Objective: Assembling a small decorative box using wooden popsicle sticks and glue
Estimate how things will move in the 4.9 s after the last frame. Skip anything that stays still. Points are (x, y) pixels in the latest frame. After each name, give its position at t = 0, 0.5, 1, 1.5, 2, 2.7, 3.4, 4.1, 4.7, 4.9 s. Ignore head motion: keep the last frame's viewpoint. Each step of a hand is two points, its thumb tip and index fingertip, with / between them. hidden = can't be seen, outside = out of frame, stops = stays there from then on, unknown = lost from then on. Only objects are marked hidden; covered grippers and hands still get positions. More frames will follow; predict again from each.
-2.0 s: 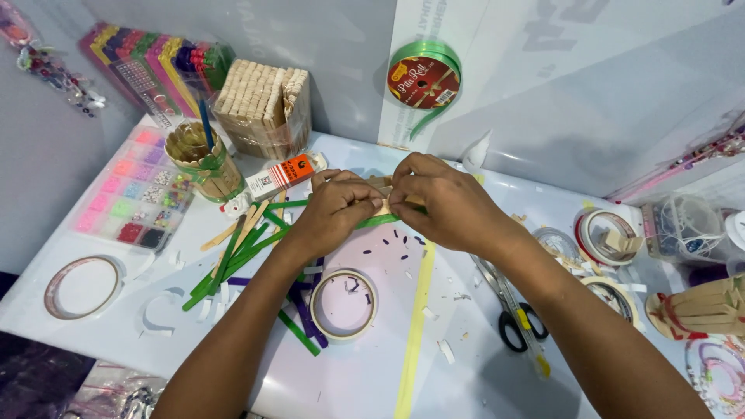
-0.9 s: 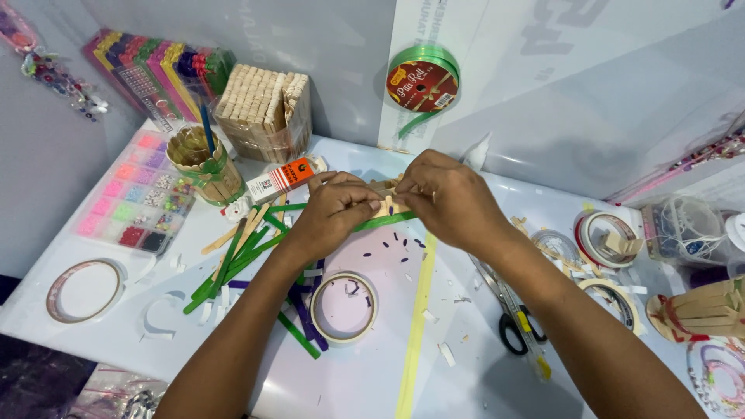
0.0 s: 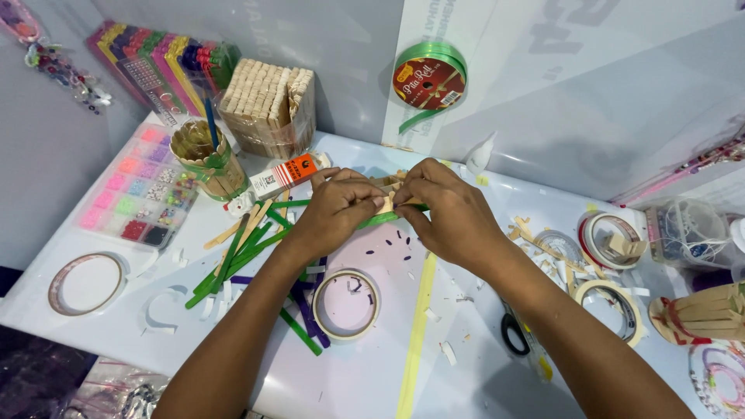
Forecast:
right hand: (407, 209)/(402, 205) (408, 208)/(402, 207) (406, 209)/(402, 207) (408, 204)/(400, 202) (406, 208)/(399, 204) (403, 206)/(398, 202) (411, 200)/(399, 203) (406, 197)/(396, 187) (394, 216)/(400, 215) (390, 216)/(398, 210)

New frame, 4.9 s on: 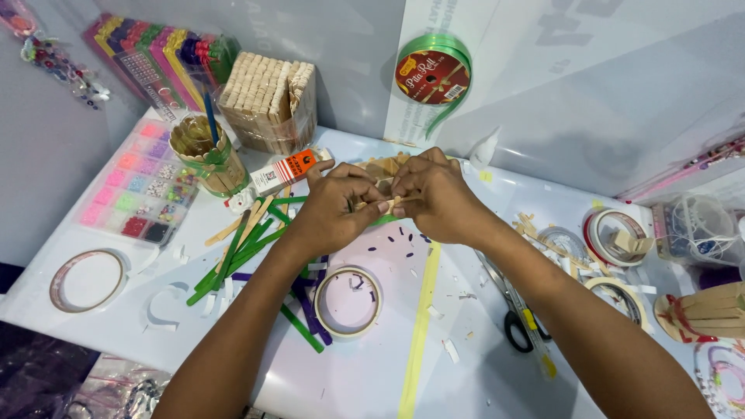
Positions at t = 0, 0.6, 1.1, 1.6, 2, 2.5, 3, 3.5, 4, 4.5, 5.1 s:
wooden popsicle-stick box: (389, 183) (390, 183) (392, 184) (390, 189) (390, 189) (390, 189) (390, 187) (401, 164) (399, 177) (398, 191) (397, 183)
left hand: (383, 207)/(382, 211) (381, 211)/(386, 212) (379, 216)/(383, 212) (351, 172)/(363, 165) (346, 166)/(356, 163) (352, 175)/(358, 167) (373, 232)/(380, 215) (388, 207)/(389, 211) (398, 219)/(393, 214) (387, 217)/(386, 202) (382, 223)/(389, 212)
right hand: (392, 213)/(400, 206) (403, 212)/(402, 212) (432, 225)/(431, 221) (431, 244)/(427, 235) (432, 248)/(426, 241) (416, 240)/(409, 233) (421, 238)/(417, 235) (458, 248)/(455, 250) (458, 250)/(455, 252) (462, 249)/(458, 251) (453, 252)/(448, 248)

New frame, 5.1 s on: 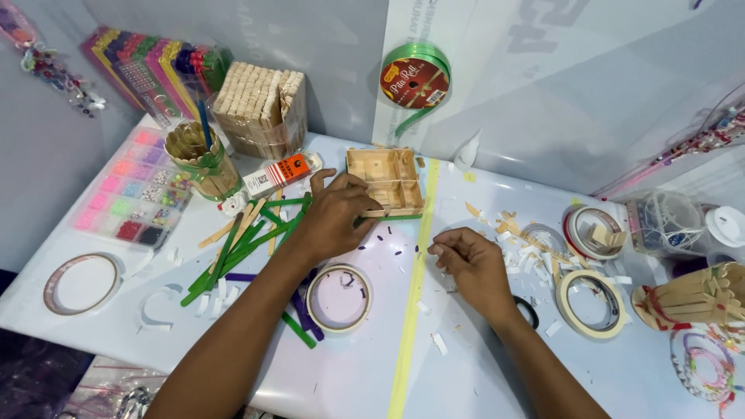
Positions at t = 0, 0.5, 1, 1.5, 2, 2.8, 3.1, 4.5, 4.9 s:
tiny purple stick piece: (432, 247) (420, 250) (419, 245) (419, 245) (436, 251) (448, 259) (453, 261) (448, 263) (446, 265)
left hand: (371, 222)/(378, 211) (363, 189)/(381, 179) (409, 240)/(423, 230) (416, 249)/(423, 241) (402, 251)/(407, 254) (435, 267)/(443, 256) (448, 265)/(454, 260) (447, 265)/(445, 263) (442, 265)/(443, 266)
right hand: (439, 248)/(435, 245) (428, 257)/(421, 249) (441, 244)/(437, 238) (441, 242)/(437, 237) (449, 245)/(445, 240) (449, 265)/(450, 257) (453, 270)/(453, 260) (449, 269)/(445, 272) (451, 273)/(443, 271)

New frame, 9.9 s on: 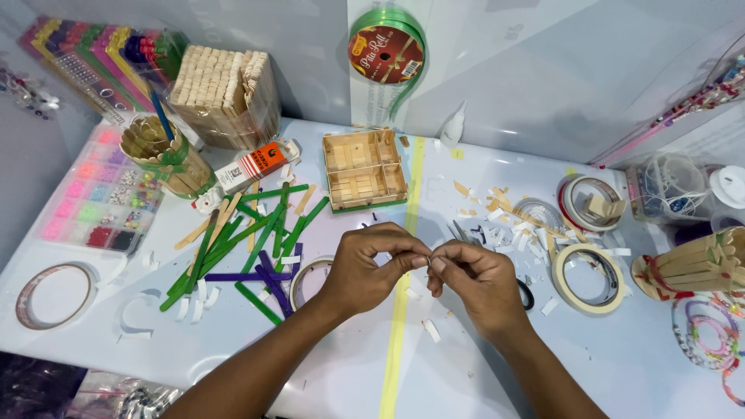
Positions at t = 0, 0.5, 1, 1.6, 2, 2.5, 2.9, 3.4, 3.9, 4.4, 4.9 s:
yellow and clear utility knife: hidden hidden (478, 248) (483, 243) (456, 274) (457, 276) (450, 280) (450, 285) (461, 327) (456, 326) (453, 326)
tiny purple stick piece: (430, 256) (417, 241) (411, 237) (414, 247) (428, 260) (427, 259) (424, 262) (421, 253) (433, 265) (436, 258) (439, 251)
left hand: (426, 254)/(429, 250) (410, 240)/(417, 237) (404, 232)/(410, 230) (409, 245)/(412, 245) (425, 260)/(426, 258) (425, 259)/(426, 258) (422, 258)/(421, 263) (417, 252)/(418, 252) (430, 261)/(432, 255) (436, 261)/(437, 255) (432, 255)/(440, 245)
right hand: (435, 262)/(427, 266) (461, 244)/(455, 238) (471, 254)/(473, 241) (470, 245)/(470, 240) (433, 269)/(444, 260) (431, 268)/(443, 261) (426, 273)/(436, 268) (429, 284)/(437, 278) (438, 273)/(437, 273) (439, 266)/(444, 268) (444, 259)/(443, 252)

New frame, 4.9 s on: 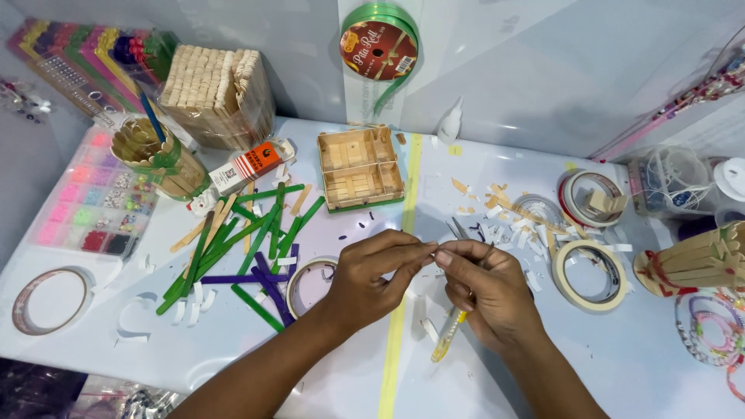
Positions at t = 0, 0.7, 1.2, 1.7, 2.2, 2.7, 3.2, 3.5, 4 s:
yellow and clear utility knife: (451, 326) (452, 287) (464, 244) (426, 242) (427, 247) (447, 237) (439, 248) (441, 255) (462, 281)
tiny purple stick piece: (435, 250) (416, 235) (411, 232) (420, 244) stops
left hand: (427, 255)/(435, 245) (415, 240)/(415, 239) (409, 239)/(410, 235) (421, 245)/(422, 243) (418, 248)/(421, 244) (421, 255)/(424, 250) stops
right hand: (441, 259)/(440, 251) (453, 270)/(441, 248) (458, 250)/(454, 213) (435, 255)/(420, 226) (435, 252)/(418, 234) (456, 244)/(434, 233) (436, 256)/(428, 248) (432, 260)/(423, 239) (438, 263)/(428, 239)

